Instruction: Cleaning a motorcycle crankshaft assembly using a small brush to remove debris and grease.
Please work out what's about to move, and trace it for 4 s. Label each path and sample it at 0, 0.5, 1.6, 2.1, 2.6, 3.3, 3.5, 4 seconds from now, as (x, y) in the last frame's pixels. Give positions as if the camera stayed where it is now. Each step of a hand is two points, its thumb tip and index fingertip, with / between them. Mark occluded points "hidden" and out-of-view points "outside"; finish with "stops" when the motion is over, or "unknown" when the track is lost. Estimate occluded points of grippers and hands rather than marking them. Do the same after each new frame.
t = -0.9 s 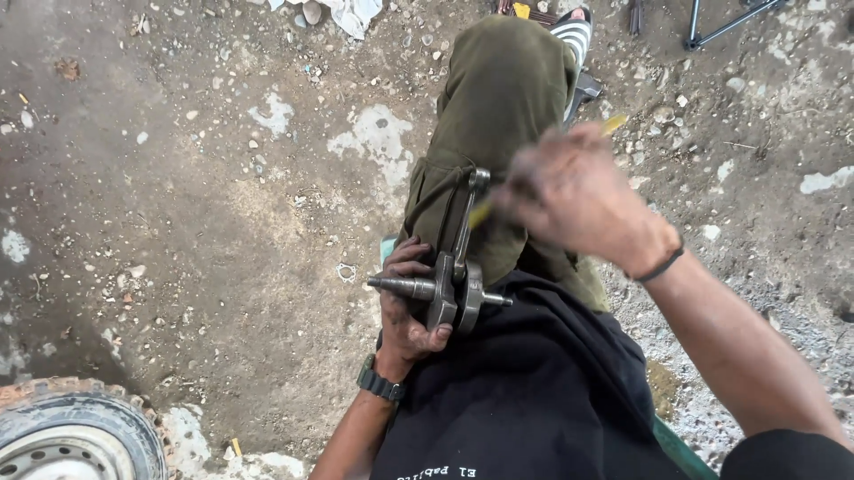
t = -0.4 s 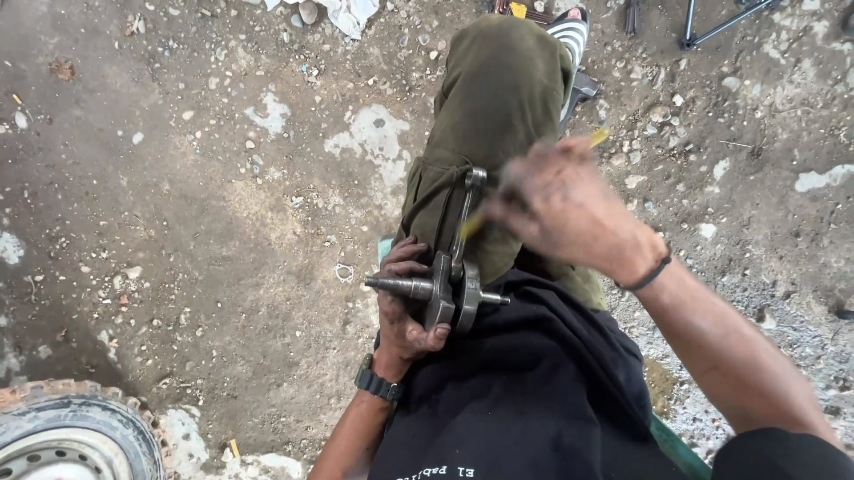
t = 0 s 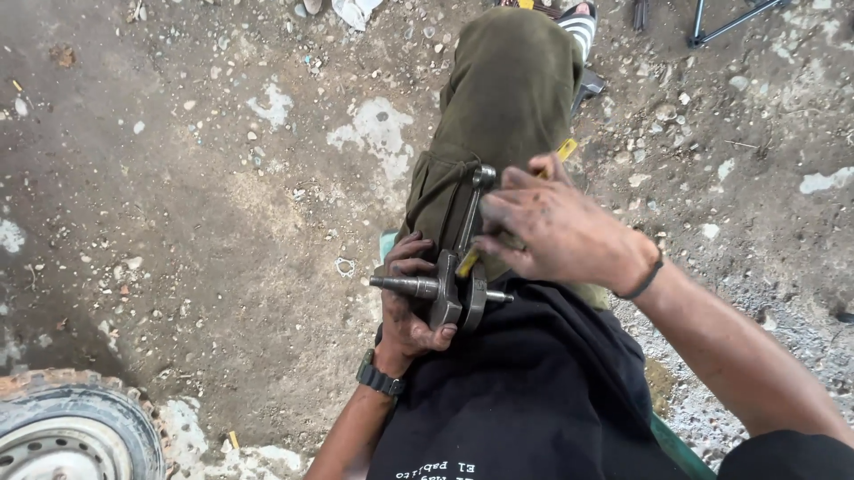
small yellow brush: (516, 208) (540, 197) (519, 208) (521, 211) (566, 172) (571, 155) (538, 193) (535, 255)
left hand: (454, 327)/(432, 267) (477, 336)/(442, 272) (460, 333)/(436, 267) stops
right hand: (488, 229)/(511, 225) (495, 208)/(536, 215) (484, 230)/(503, 221) (485, 233)/(505, 218) (504, 185)/(531, 181) (503, 201)/(530, 192) (500, 224)/(517, 213) (507, 281)/(526, 270)

